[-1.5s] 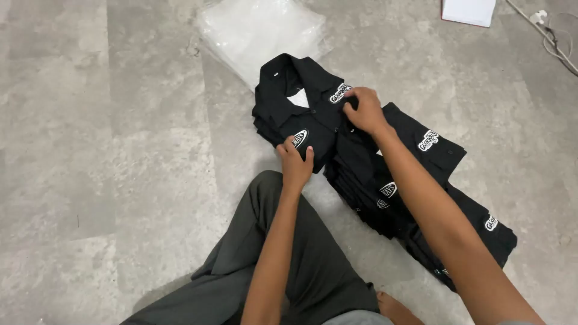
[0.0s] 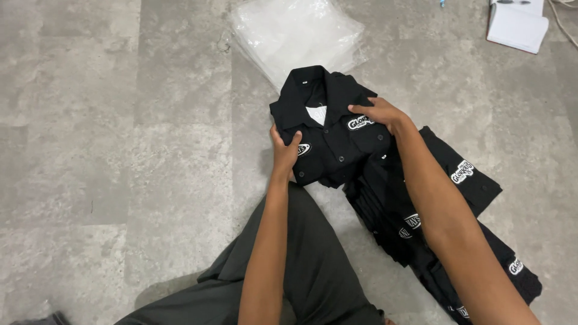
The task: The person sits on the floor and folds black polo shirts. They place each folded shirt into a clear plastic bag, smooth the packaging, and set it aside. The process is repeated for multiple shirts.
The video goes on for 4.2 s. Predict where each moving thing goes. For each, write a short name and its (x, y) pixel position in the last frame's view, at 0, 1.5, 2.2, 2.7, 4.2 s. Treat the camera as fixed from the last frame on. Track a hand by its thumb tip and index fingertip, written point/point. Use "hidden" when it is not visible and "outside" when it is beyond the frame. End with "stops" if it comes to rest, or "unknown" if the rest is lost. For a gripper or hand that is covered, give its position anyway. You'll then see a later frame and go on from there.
folded black polo shirt: (329, 128) (150, 187) stops
clear plastic bag: (298, 38) (298, 38) (298, 38) (298, 38) (268, 52)
left hand: (301, 128)/(277, 120) (127, 213)/(102, 211) (261, 105)/(264, 97) (281, 66)/(280, 63) (214, 95)/(212, 88)
right hand: (346, 107)/(356, 107) (174, 166)/(180, 146) (278, 77)/(277, 63) (293, 74)/(296, 64) (287, 38)/(296, 30)

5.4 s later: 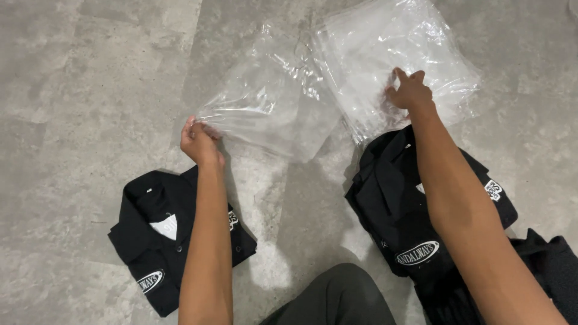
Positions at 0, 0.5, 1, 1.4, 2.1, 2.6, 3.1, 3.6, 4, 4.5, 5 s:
folded black polo shirt: (178, 240) (178, 240) (178, 240) (178, 240) (178, 240) (178, 240) (192, 226) (216, 213) (226, 216) (220, 223) (227, 214)
clear plastic bag: (269, 104) (259, 133) (201, 217) (156, 279) (128, 292) (113, 318) (111, 316) outside outside stops
left hand: (200, 125)/(193, 117) (193, 144)/(183, 136) (107, 230)/(102, 225) (64, 301)/(60, 293) (77, 306)/(22, 308) (186, 276)/(167, 249) (181, 279)/(163, 254) (164, 285)/(146, 259) (173, 292)/(158, 263) (213, 275)/(202, 253) (227, 271)/(209, 252)
right hand: (391, 89)/(398, 71) (374, 80)/(377, 67) (258, 175)/(267, 150) (214, 214)/(230, 193) (179, 255)/(185, 229) (171, 259)/(168, 229) (186, 218)/(220, 198) (219, 222)/(246, 213) (237, 245)/(260, 238) (207, 236)/(219, 235) (204, 213)/(186, 174)

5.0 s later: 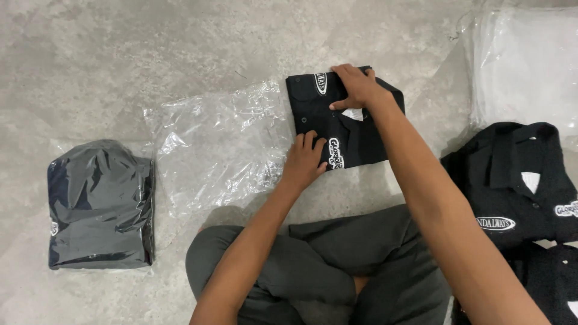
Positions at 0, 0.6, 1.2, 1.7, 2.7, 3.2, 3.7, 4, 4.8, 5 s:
folded black polo shirt: (343, 120) (347, 113) (350, 115) (337, 142) (346, 139) (342, 144) (343, 143) (345, 140) (331, 154) (327, 157)
clear plastic bag: (219, 146) (219, 146) (219, 146) (219, 146) (219, 146) (219, 146) (220, 149) (228, 138) (235, 104) (232, 104)
left hand: (324, 164)/(323, 140) (322, 156)/(324, 135) (344, 128)/(341, 118) (322, 149)/(324, 140) (337, 138)/(318, 141) (332, 145)/(317, 138) (275, 139)/(265, 126) (276, 149)/(259, 129) (277, 155)/(267, 151) (274, 151)/(270, 149)
right hand: (332, 108)/(332, 69) (349, 100)/(357, 84) (358, 144)/(357, 124) (337, 179)/(321, 154) (346, 148)/(361, 121) (347, 170)/(343, 125) (349, 162)/(355, 125) (351, 161)/(362, 126) (330, 170)/(346, 138) (328, 174)/(341, 142)

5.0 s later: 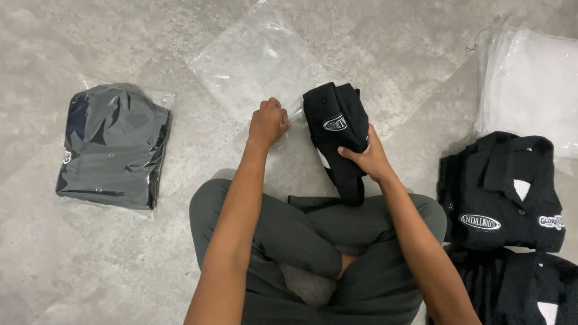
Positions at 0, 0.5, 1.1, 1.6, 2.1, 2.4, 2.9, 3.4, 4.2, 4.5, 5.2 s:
folded black polo shirt: (338, 136) (331, 138) (330, 125) (312, 127) (309, 115) (299, 101) (293, 99) (279, 89) (251, 68) (252, 66) (257, 76)
clear plastic bag: (257, 72) (257, 70) (256, 67) (254, 64) (268, 70) (265, 71) (267, 86) (264, 84) (244, 69) (250, 70) (258, 80)
left hand: (287, 126)/(284, 124) (284, 104)/(282, 105) (293, 92)/(290, 94) (299, 87)/(297, 89) (311, 107)/(306, 106) (316, 113)/(313, 112) (293, 140)/(254, 139) (292, 150)/(272, 132) (289, 144)/(269, 127) (291, 144)/(268, 129) (286, 151)/(265, 142)
right hand: (338, 149)/(354, 122) (329, 153)/(345, 121) (334, 142)/(348, 115) (329, 151)/(325, 120) (312, 133)/(321, 107) (303, 121)/(315, 101) (303, 121)/(314, 100) (290, 106)/(301, 84) (263, 84)/(268, 62) (249, 89)/(268, 30) (253, 111)/(269, 68)

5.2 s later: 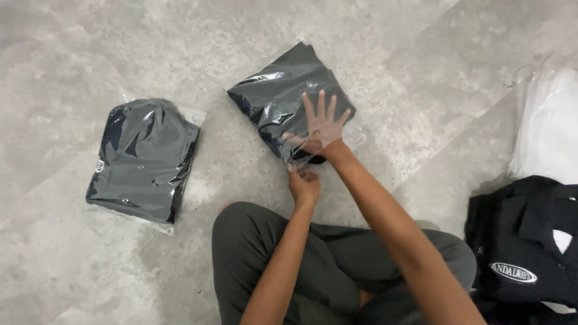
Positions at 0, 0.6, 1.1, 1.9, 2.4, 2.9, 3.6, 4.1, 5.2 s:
folded black polo shirt: (291, 101) (287, 98) (290, 98) (293, 102) (316, 107) (319, 112) stops
clear plastic bag: (294, 107) (292, 105) (294, 105) (298, 110) (320, 116) (322, 120) (319, 118) (318, 119) (323, 125)
left hand: (312, 175)/(291, 165) (310, 176)/(287, 163) (310, 170)/(282, 163) (297, 169)/(276, 159) (295, 165)/(278, 150) (296, 145)/(289, 129) (319, 156)/(309, 130) (320, 158)/(312, 131) (284, 189)/(289, 185)
right hand: (284, 135)/(304, 94) (278, 143)/(292, 90) (328, 131)/(331, 108) (369, 130)/(370, 130) (382, 158)/(378, 158) (370, 147)/(367, 139) (333, 154)/(334, 129) (343, 160)/(338, 137) (384, 176)/(385, 175)

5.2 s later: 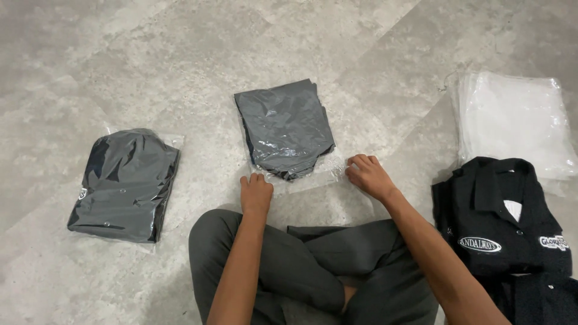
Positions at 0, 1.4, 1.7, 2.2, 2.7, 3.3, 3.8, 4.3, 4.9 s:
left hand: (260, 198)/(264, 194) (269, 195)/(269, 173) (268, 186)/(261, 188) (261, 177)/(253, 185) (259, 177)/(252, 177) (254, 176)/(245, 173) (243, 157)/(241, 157) (312, 166)/(295, 131) (304, 168)/(290, 129)
right hand: (349, 175)/(350, 173) (351, 167)/(357, 170) (349, 155)/(362, 160) (349, 152)/(348, 161) (344, 153)/(347, 159) (345, 158)/(350, 159) (350, 147)/(354, 150) (307, 168)/(307, 132) (303, 162)/(295, 131)

